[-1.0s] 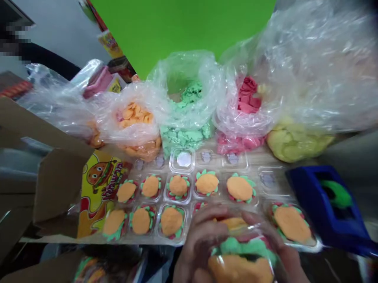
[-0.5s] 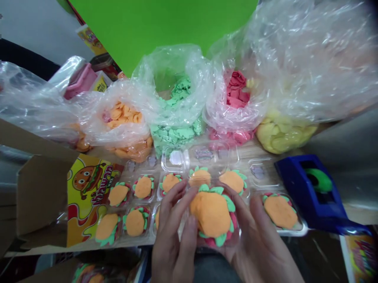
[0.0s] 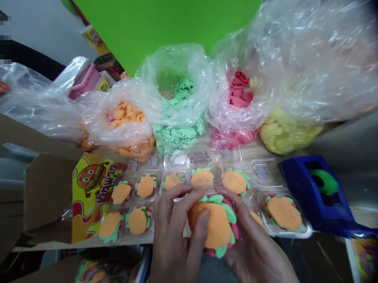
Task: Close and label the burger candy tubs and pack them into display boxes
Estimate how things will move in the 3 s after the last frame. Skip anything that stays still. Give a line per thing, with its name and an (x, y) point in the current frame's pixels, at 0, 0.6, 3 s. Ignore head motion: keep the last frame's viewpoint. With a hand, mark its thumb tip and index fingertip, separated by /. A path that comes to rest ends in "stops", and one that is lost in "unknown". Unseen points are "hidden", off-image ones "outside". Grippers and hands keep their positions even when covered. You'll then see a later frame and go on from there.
clear tub with burger candy: (213, 223) (217, 215) (216, 233)
left hand: (198, 213)/(202, 195) (196, 201)/(206, 194) (168, 226)/(188, 219)
right hand: (241, 201)/(224, 189) (242, 189)/(225, 181) unknown

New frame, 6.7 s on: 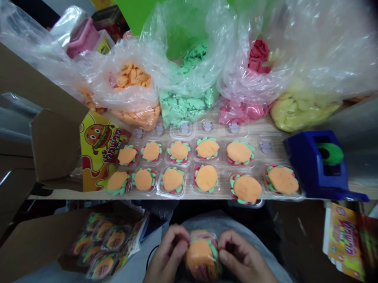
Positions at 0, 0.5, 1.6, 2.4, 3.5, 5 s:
clear tub with burger candy: (203, 255) (207, 259) (229, 260) (220, 258) (235, 269) (259, 206)
left hand: (185, 238)/(188, 243) (197, 238)/(200, 249) (216, 249)/(213, 244) (213, 241)/(209, 249) (226, 251)/(224, 258) (228, 183)/(235, 178)
right hand: (221, 252)/(222, 254) (225, 260)/(223, 255) (247, 269)/(237, 257) (227, 250)/(225, 259) (233, 252)/(231, 260) (274, 189)/(258, 180)

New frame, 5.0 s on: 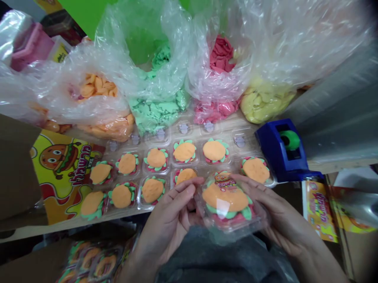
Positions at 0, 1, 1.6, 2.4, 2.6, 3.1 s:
clear tub with burger candy: (227, 204) (204, 146) (211, 145) (231, 156) (221, 158) (218, 163)
left hand: (197, 188)/(204, 181) (198, 136)/(190, 129) (211, 138)/(204, 134) (227, 145)/(214, 134) (216, 148)/(204, 134) (207, 147)/(215, 154)
right hand: (240, 184)/(230, 177) (330, 167)/(329, 153) (334, 183)/(324, 193) unknown

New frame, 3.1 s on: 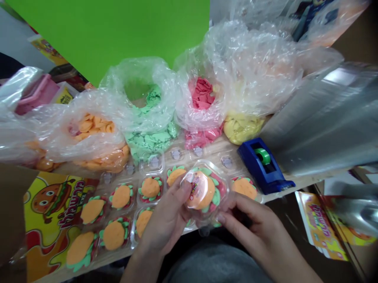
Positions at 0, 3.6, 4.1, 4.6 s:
right hand: (217, 215)/(222, 224) (95, 207)/(102, 165) (286, 189)/(266, 190) (265, 196)/(256, 192)

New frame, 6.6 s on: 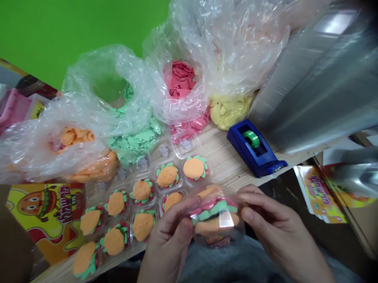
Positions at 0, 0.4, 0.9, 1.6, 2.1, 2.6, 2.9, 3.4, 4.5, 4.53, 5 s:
clear tub with burger candy: (215, 218) (235, 257) outside (219, 269) (221, 276) (217, 277) (222, 279) outside outside outside (225, 276)
left hand: (187, 217)/(194, 202) (216, 246)/(219, 244) (219, 280)/outside (204, 262)/(214, 261) (187, 273)/(192, 266) (209, 270)/(211, 269) (205, 277)/(209, 282) outside (224, 273)/(225, 282) (224, 273)/(225, 281) (209, 263)/(215, 271)
right hand: (240, 210)/(235, 200) (250, 248)/(235, 241) (241, 277)/(228, 278) (234, 266)/(227, 263) (245, 262)/(235, 259) (221, 265)/(215, 267) (228, 266)/(224, 272) outside (228, 271)/outside (228, 270)/outside (236, 268)/(231, 266)

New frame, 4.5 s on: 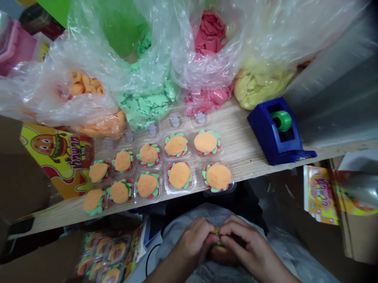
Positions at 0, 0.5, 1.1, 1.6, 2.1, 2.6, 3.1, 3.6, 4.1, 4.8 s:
clear tub with burger candy: (219, 245) (218, 239) (225, 231) (254, 176) (232, 132) (230, 133) (312, 120) (316, 136) (291, 145) (246, 114)
left hand: (219, 237)/(217, 243) (207, 226)/(210, 234) (209, 229)/(218, 229) (242, 182)/(226, 146) (229, 125)/(227, 112) (223, 119)/(221, 111) (309, 103)/(304, 103) (319, 117)/(310, 98) (304, 127)/(296, 121) (226, 102)/(230, 97)
right hand: (221, 235)/(222, 248) (232, 235)/(226, 233) (251, 235)/(245, 232) (278, 192)/(272, 191) (303, 144)/(292, 150) (298, 158)/(292, 162) (354, 182)/(337, 184) (333, 167)/(335, 194) (304, 180)/(294, 189) (256, 144)/(250, 143)

